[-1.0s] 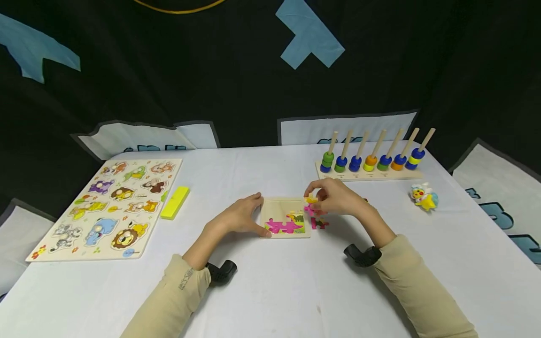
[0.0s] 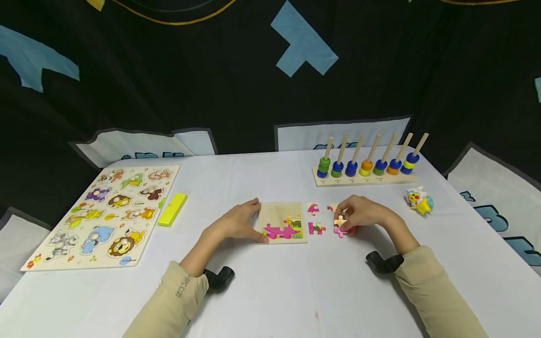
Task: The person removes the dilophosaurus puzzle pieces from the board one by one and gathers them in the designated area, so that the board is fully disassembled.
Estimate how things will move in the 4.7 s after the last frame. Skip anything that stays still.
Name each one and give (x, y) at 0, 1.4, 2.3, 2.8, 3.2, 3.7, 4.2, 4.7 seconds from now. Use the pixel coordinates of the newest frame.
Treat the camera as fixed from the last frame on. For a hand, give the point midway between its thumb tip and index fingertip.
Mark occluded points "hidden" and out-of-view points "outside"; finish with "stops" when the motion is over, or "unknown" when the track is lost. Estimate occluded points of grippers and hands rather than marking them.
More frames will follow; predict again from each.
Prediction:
right hand: (331, 226) (334, 223) (334, 222) (309, 206) (284, 220) (287, 220) (285, 219) (288, 213)

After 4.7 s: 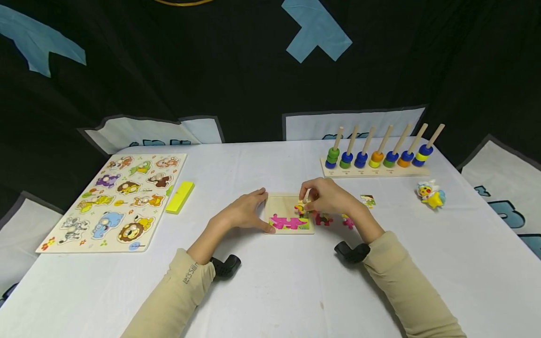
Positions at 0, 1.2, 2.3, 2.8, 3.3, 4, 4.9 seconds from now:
yellow and green jigsaw piece: (302, 207) (355, 206) (370, 219) stops
right hand: (295, 205) (348, 201) (361, 214) (365, 214) (365, 211) (304, 196) (269, 222)

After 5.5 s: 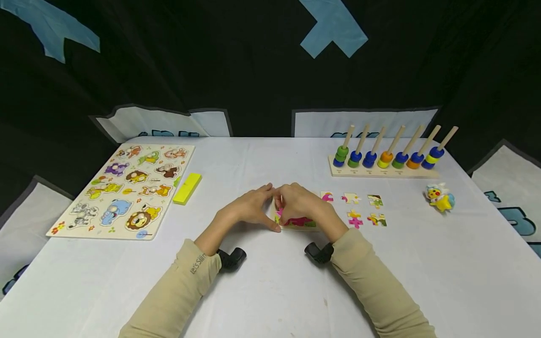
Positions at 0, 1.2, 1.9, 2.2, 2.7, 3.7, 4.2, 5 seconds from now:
pink corner jigsaw piece: (279, 217) (280, 215) (283, 212) (286, 209) (293, 204) (331, 234) stops
right hand: (274, 217) (275, 218) (276, 213) (278, 212) (285, 205) (326, 234) stops

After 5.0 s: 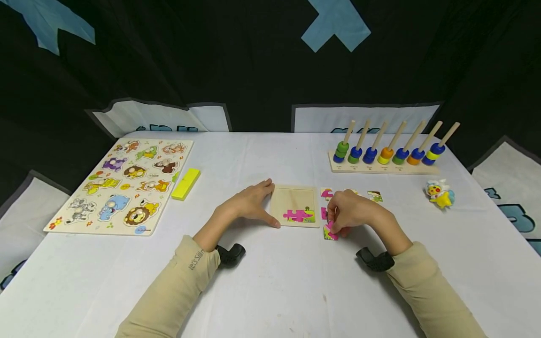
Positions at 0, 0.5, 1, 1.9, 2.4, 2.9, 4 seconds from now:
mostly pink edge jigsaw piece: (297, 216) (297, 216) (297, 216) (297, 216) (297, 216) (293, 214) (299, 196)
right hand: (327, 228) (323, 229) (325, 228) (303, 214) (288, 218) (291, 217) (291, 204)

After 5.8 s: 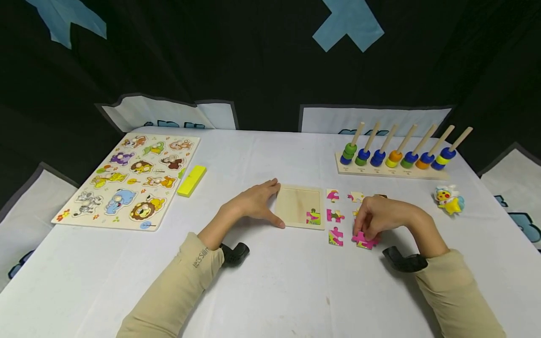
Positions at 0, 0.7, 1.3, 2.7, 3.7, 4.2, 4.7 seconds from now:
right hand: (354, 236) (355, 235) (355, 234) (329, 210) (309, 216) stops

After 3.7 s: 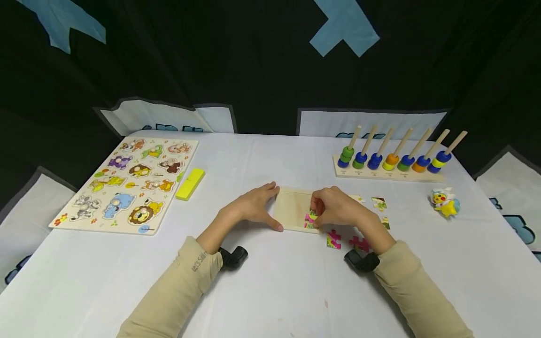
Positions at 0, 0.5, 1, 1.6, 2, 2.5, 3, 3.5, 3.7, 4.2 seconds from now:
green and pink corner jigsaw piece: (311, 221) (310, 220) (307, 219) (311, 210) (344, 218) (383, 245) (390, 248) stops
right hand: (307, 219) (305, 219) (303, 218) (304, 208) (335, 215) (370, 240) (378, 244) (385, 242) stops

